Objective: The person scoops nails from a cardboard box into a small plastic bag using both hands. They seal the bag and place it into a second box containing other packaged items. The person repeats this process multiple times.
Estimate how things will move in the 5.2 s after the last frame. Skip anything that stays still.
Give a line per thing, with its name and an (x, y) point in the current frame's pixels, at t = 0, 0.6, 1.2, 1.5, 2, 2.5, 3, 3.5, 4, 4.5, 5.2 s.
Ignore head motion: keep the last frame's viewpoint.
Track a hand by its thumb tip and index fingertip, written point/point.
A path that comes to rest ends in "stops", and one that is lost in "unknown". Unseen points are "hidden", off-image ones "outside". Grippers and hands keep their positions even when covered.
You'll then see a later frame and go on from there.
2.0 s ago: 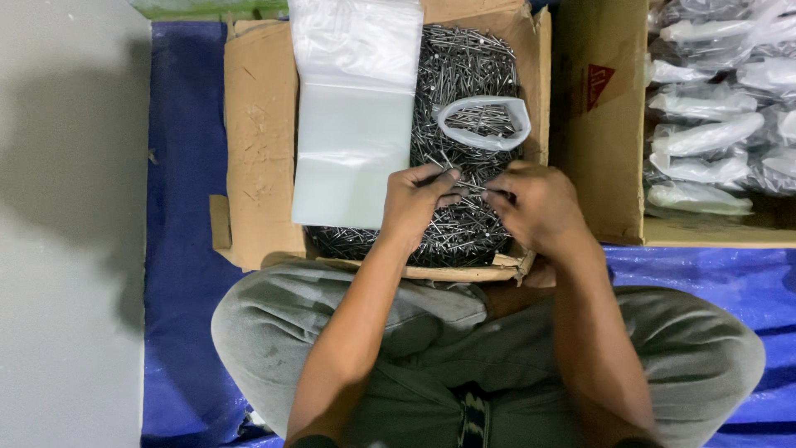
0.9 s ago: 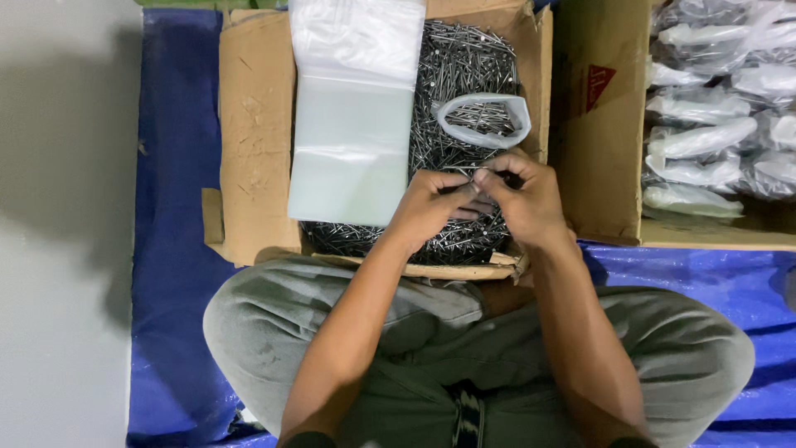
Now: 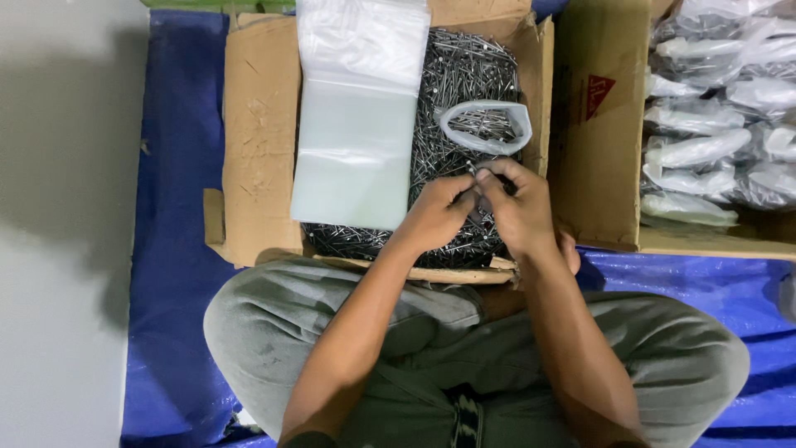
small bunch of steel nails: (476, 174) (506, 120) hidden hidden hidden hidden hidden hidden hidden hidden hidden
left hand: (475, 188)/(494, 194) (457, 183)/(461, 184) (454, 193)/(465, 180) (458, 201)/(467, 190) (463, 215)/(465, 194) (459, 204)/(472, 194) (488, 182)/(495, 177) (485, 178)/(492, 173) (478, 176)/(483, 164) (455, 153)/(460, 145) (462, 117)/(448, 99)
right hand: (482, 169)/(478, 165) (504, 125)/(512, 109) (499, 137)/(501, 139) (487, 138)/(502, 140) (494, 141)/(504, 130) (514, 174)/(518, 166) (493, 179)/(498, 166) (501, 180)/(505, 177) (492, 176)/(499, 172) (526, 140)/(525, 150) (511, 127)/(536, 105)

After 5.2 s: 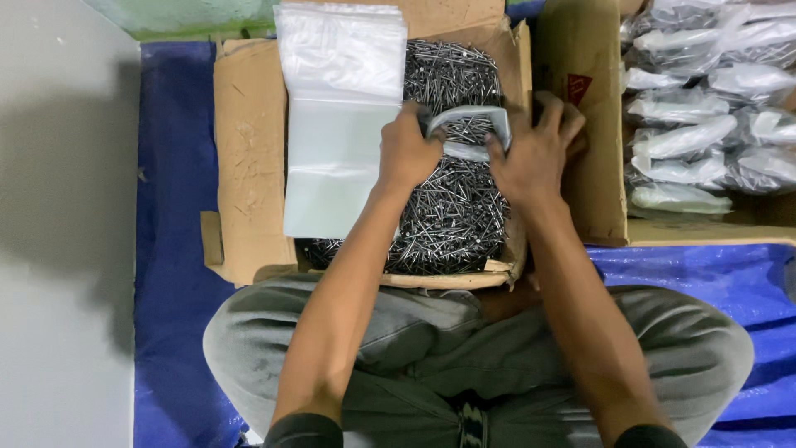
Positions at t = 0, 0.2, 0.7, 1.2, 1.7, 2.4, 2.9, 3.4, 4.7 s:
small plastic bag of nails: (468, 133) (471, 138) (463, 141) (482, 171) (486, 182) (486, 196) (473, 190) (483, 177) (500, 199)
left hand: (442, 131)/(427, 114) (443, 130)/(433, 121) (443, 132)/(435, 134) (443, 166)/(440, 139) (448, 187)/(447, 167) (453, 201)/(452, 190) (467, 198)/(456, 181) (438, 181)/(428, 171) (436, 202)/(439, 200)
right hand: (489, 136)/(512, 113) (508, 130)/(521, 128) (497, 140)/(495, 141) (516, 169)/(525, 158) (516, 170)/(533, 167) (513, 205)/(517, 193) (490, 203)/(501, 165) (532, 175)/(548, 165) (564, 197)/(573, 189)

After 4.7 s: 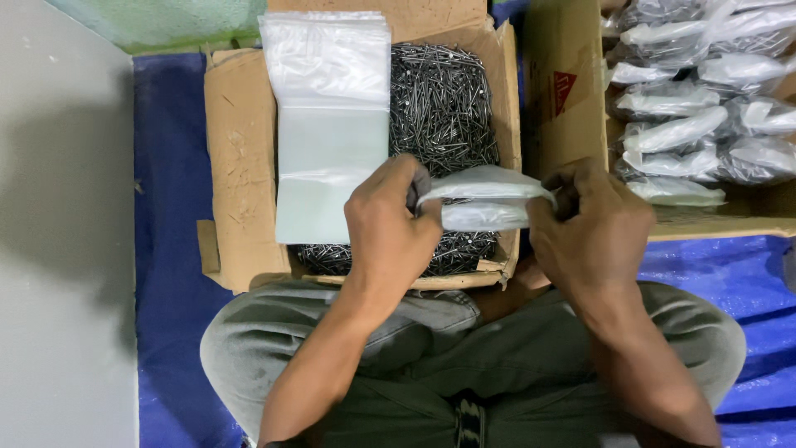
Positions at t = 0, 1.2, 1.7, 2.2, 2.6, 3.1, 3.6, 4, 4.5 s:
small plastic bag of nails: (483, 200) (489, 215) (493, 181) (476, 174) (478, 160) (458, 209) (459, 188) stops
left hand: (420, 205)/(421, 203) (426, 206)/(404, 222) (406, 165)/(387, 137) (389, 212)/(360, 86) (423, 171)/(420, 168) (429, 213)/(415, 156) (420, 187)/(416, 164) (414, 188)/(420, 178) (417, 203)/(440, 184)
right hand: (548, 196)/(557, 187) (558, 216)/(562, 201) (570, 166)/(573, 151) (624, 177)/(639, 134) (515, 179)/(521, 160) (497, 202)/(499, 154) (468, 212)/(492, 152) (492, 189)/(492, 180) (471, 203)/(459, 168)

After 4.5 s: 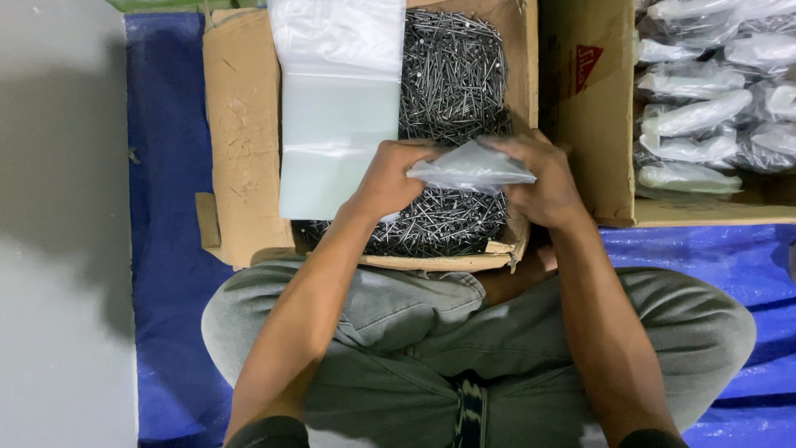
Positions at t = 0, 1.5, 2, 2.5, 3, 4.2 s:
left hand: (429, 178)/(455, 158) (435, 177)/(442, 156) (448, 183)/(467, 151) (444, 167)/(459, 165) (427, 167)/(440, 164) (422, 172)/(438, 168)
right hand: (486, 179)/(477, 141) (503, 189)/(502, 151) (480, 197)/(480, 138) (482, 178)/(481, 170) (495, 176)/(487, 163) (510, 176)/(503, 173)

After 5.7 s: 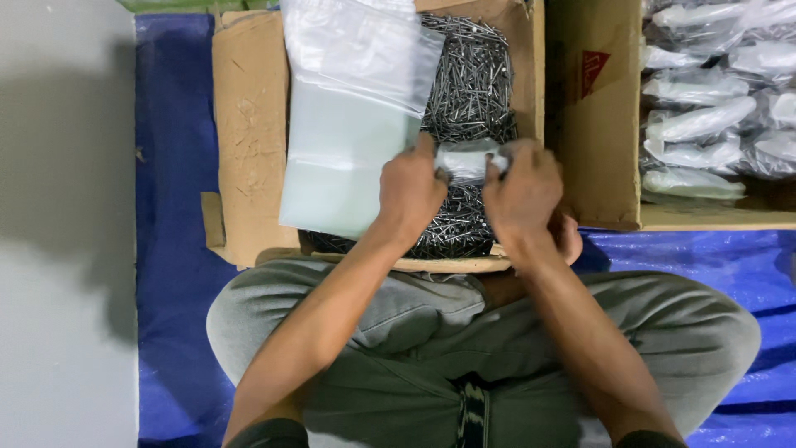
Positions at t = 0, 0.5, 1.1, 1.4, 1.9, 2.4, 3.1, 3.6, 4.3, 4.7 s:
small plastic bag of nails: (469, 161) (465, 155) (461, 160) (460, 153) (596, 45) (520, 49) (706, 70) stops
empty clear plastic bag: (363, 131) (363, 131) (363, 131) (363, 131) (363, 131) (363, 131) (363, 131) (359, 123) (344, 107) (352, 110)
left hand: (439, 174)/(433, 160) (450, 172)/(457, 152) (450, 184)/(459, 158) (444, 166)/(455, 146) (528, 56)/(560, 53) (496, 84)/(496, 83) (271, 132)/(237, 90) (334, 140)/(296, 100) (333, 130)/(299, 92) (344, 138)/(312, 96)
right hand: (494, 167)/(506, 155) (477, 170)/(478, 150) (474, 179)/(466, 152) (469, 172)/(467, 167) (601, 53)/(602, 30) (529, 69)/(521, 57) (507, 134)/(509, 118) (397, 125)/(421, 116) (396, 106)/(410, 104) (395, 113)/(414, 107)

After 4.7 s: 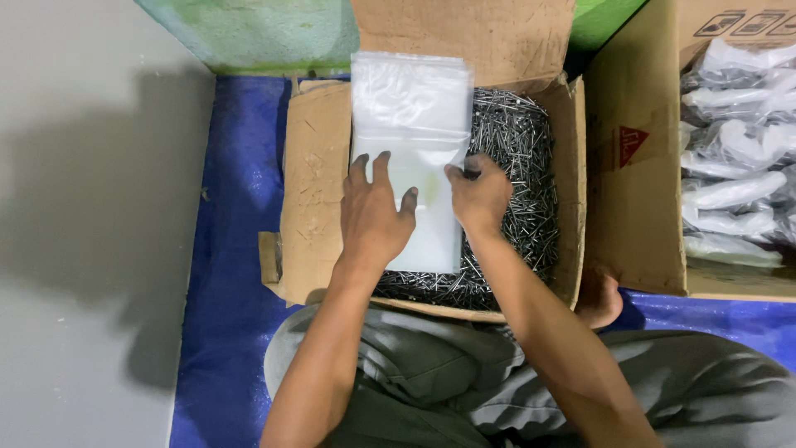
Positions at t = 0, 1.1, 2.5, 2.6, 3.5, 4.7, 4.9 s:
empty clear plastic bag: (419, 171) (513, 206) (552, 235) (553, 241) stops
left hand: (411, 195)/(384, 157) (475, 273)/(482, 258) (526, 287)/(532, 288) (523, 291)/(530, 292) (528, 291)/(524, 292) (510, 298)/(512, 289) (495, 302)/(496, 287)
right hand: (447, 171)/(463, 165) (527, 261)/(559, 226) (572, 293)/(565, 297) (561, 304)/(554, 298) (571, 287)/(572, 286) (540, 318)/(571, 327) (583, 281)/(599, 294)

